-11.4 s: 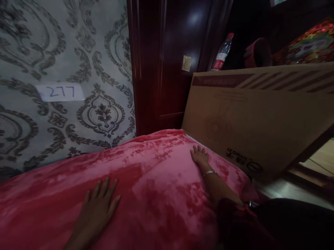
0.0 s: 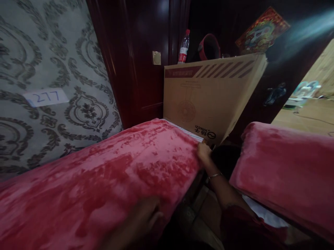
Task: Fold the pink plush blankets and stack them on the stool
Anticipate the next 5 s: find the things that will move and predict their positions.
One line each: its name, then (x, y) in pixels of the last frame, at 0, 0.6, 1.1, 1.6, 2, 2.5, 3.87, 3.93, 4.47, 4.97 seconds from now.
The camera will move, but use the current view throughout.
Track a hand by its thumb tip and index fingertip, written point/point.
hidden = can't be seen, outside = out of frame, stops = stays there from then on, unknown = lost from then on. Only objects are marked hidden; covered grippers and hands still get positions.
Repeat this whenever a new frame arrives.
pink plush blanket: (104, 191) (112, 174) (112, 167) (111, 160) (115, 154) (115, 154) (119, 145) stops
left hand: (158, 207)/(157, 210) (143, 175)/(142, 165) (142, 176)/(143, 165) (143, 179)/(146, 167) (145, 183)/(151, 170) (128, 146)/(132, 144) (115, 142)/(114, 139) (115, 143)/(114, 139) (113, 143)/(114, 135) (114, 140)/(114, 141)
right hand: (200, 148)/(198, 148) (195, 140)/(196, 140) (205, 135)/(204, 136) (185, 135)/(185, 131) (165, 142)/(167, 136) (166, 131)/(166, 132) (154, 128)/(156, 128) (156, 122)/(158, 123) (155, 121)/(157, 127) (160, 113)/(162, 115)

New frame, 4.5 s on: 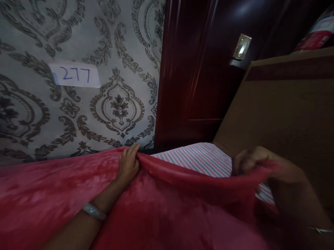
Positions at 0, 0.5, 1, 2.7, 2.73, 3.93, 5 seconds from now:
pink plush blanket: (138, 205) (143, 200) (141, 207) (142, 201) (142, 201) (132, 210) (132, 210)
left hand: (135, 159)/(141, 145) (137, 155)/(138, 154) (141, 168)/(143, 166) (151, 171)/(150, 158) (152, 171)/(150, 158) (151, 172)/(151, 157) (169, 167)/(165, 154)
right hand: (262, 171)/(242, 181) (231, 137)/(234, 140) (236, 144)/(234, 139) unknown

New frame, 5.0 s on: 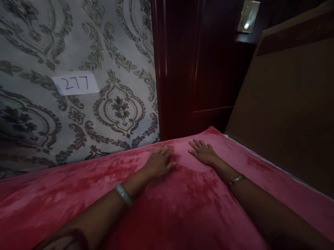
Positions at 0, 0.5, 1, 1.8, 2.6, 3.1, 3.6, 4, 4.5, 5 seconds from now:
left hand: (176, 163)/(172, 150) (135, 167)/(133, 157) unknown
right hand: (188, 150)/(189, 142) (189, 150)/(189, 142) (189, 151)/(189, 143) (189, 151)/(190, 143) (175, 159)/(172, 147) (202, 146)/(202, 141) (222, 144)/(222, 140) (226, 144)/(225, 142) (153, 185)/(146, 164) (198, 144)/(198, 139)

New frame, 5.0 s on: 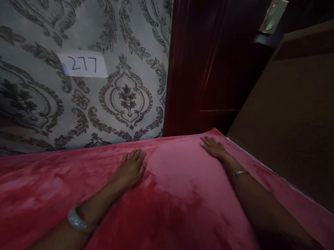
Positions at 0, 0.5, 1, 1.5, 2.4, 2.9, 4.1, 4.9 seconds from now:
left hand: (144, 164)/(145, 154) (143, 162)/(144, 152) (144, 160)/(145, 151) (144, 157)/(145, 150) (146, 161)/(146, 152) (145, 162)/(145, 153) (27, 188)/(30, 175) outside/(9, 201)
right hand: (200, 143)/(200, 138) (170, 181)/(164, 163) (266, 173)/(262, 166) (309, 209)/(308, 197) (179, 215)/(181, 184) (195, 181)/(198, 163) (174, 177)/(176, 164) outside

